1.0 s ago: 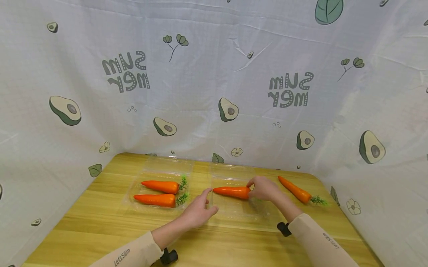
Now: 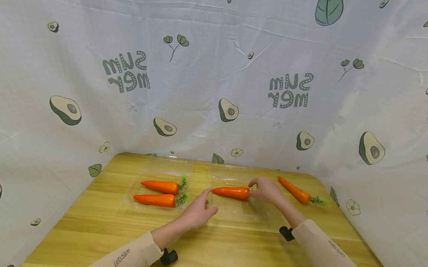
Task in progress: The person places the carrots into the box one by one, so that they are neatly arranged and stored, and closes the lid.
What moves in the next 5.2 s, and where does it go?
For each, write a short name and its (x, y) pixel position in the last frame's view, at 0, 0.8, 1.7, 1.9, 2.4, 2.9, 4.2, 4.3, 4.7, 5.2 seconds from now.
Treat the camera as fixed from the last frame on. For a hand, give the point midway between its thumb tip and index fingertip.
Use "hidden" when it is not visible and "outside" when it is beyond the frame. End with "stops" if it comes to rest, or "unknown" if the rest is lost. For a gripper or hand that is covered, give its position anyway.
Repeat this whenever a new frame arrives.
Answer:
right hand: (256, 193) (266, 190) (278, 185) (281, 185) (289, 186) (295, 186) (307, 189) (308, 190) (310, 192) (311, 193)

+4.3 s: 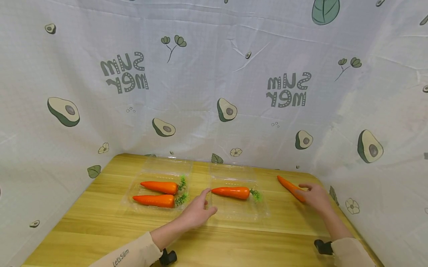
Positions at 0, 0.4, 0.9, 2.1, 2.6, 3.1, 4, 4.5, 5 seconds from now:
right hand: (307, 189) (309, 191) (311, 192) (314, 195) (315, 196) (315, 198) stops

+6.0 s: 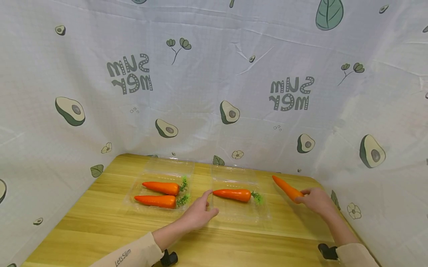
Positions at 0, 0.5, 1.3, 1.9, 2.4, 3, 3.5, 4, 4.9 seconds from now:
orange toy carrot: (290, 190) (285, 188) (277, 186) (270, 186) (264, 189) (256, 195) (251, 199) (245, 201) (238, 206)
right hand: (307, 198) (303, 197) (295, 195) (289, 195) (283, 197) (275, 202) (269, 205) (264, 206) (259, 209)

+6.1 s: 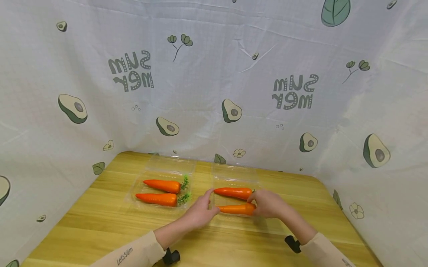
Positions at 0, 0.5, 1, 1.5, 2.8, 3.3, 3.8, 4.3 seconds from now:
orange toy carrot: (239, 209) (239, 209) (219, 207) stops
left hand: (225, 199) (225, 201) (221, 197) (205, 184) (169, 162) (159, 157) (154, 157) (152, 161)
right hand: (259, 212) (254, 204) (242, 192) (232, 185) (213, 170) (207, 164) (203, 165) (203, 165)

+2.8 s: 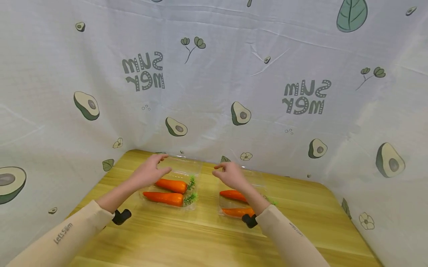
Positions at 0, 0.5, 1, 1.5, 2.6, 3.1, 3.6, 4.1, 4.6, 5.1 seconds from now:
left hand: (177, 162) (167, 157) (162, 157) (160, 160) (161, 163) stops
right hand: (220, 172) (214, 166) (210, 166) (210, 166) (209, 170) (208, 172) (208, 174) (207, 175) (207, 174) (207, 172)

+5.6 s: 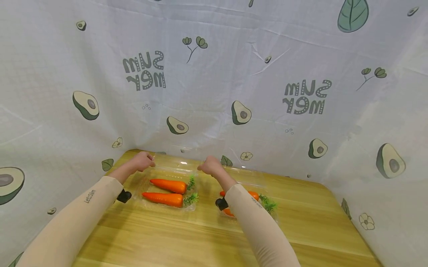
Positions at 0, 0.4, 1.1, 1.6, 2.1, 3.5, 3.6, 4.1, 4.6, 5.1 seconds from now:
left hand: (160, 165) (159, 165) (159, 163) (158, 164) (158, 163) (156, 156) (156, 155) (155, 156) (154, 157) (152, 160)

